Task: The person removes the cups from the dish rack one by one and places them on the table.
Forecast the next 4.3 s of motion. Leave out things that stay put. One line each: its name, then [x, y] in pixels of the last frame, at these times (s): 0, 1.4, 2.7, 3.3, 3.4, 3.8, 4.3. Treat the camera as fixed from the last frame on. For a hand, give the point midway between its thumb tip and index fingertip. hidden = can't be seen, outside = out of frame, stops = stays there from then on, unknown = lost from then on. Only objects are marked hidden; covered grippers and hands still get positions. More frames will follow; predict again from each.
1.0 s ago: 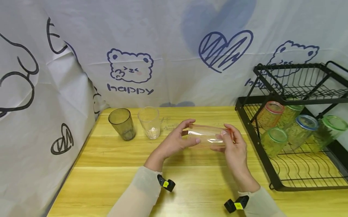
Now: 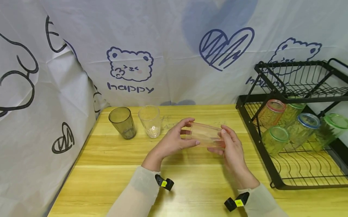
pink translucent cup: [207, 135] [185, 119] [175, 120] stops
left hand: [195, 129] [182, 112] [177, 112] stops
right hand: [218, 126] [249, 140] [260, 155] stops

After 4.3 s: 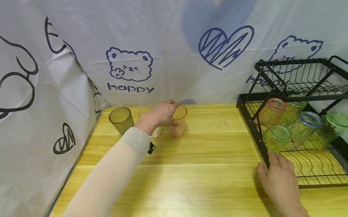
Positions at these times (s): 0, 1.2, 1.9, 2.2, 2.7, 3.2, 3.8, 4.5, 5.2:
right hand: [260, 155] [269, 140] [270, 130] [268, 128] [267, 126] [267, 126] [267, 126] [266, 126] [269, 126]

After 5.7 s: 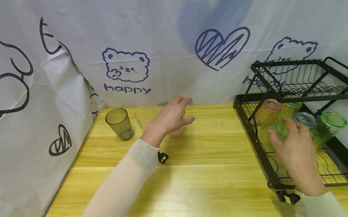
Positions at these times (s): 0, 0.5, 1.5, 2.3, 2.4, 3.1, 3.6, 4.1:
short green cup: [275, 134] [261, 130] [233, 135] [217, 139] [215, 139] [211, 143] [210, 143] [209, 140]
left hand: [191, 108] [199, 112] [205, 130] [205, 134] [205, 135] [205, 136] [205, 137] [208, 135]
right hand: [272, 123] [261, 122] [234, 128] [222, 132] [221, 133] [216, 135] [214, 136] [218, 135]

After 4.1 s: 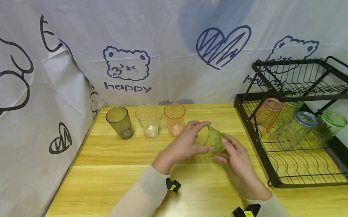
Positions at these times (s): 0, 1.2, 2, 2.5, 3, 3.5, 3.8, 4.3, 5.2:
short green cup: [210, 139] [207, 122] stops
left hand: [208, 134] [208, 119] [208, 119] [207, 121] stops
right hand: [219, 134] [247, 138] [252, 145] [251, 146] [252, 145] [271, 132] [285, 123] [294, 118] [291, 112]

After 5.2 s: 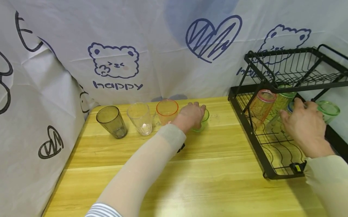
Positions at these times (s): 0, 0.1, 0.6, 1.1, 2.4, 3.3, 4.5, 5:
tall clear blue-tinted cup: [282, 121] [283, 121] [283, 121] [283, 121] [284, 122] [283, 122] [261, 123] [237, 128]
left hand: [199, 116] [199, 116] [201, 115] [201, 115] [206, 115] [202, 114] [175, 116] [173, 125]
right hand: [284, 104] [284, 104] [284, 104] [284, 104] [284, 105] [286, 106] [258, 111] [234, 117]

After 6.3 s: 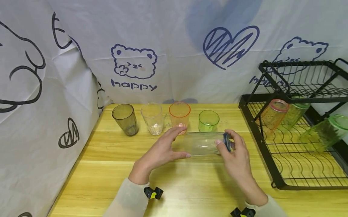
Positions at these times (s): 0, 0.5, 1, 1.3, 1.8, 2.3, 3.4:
tall clear blue-tinted cup: [207, 144] [198, 146] [196, 146] [191, 147] [185, 150] [171, 148] [117, 151]
left hand: [187, 139] [185, 139] [183, 142] [182, 143] [180, 145] [166, 142] [121, 141]
right hand: [217, 134] [211, 136] [206, 137] [202, 138] [201, 142] [219, 137] [260, 143]

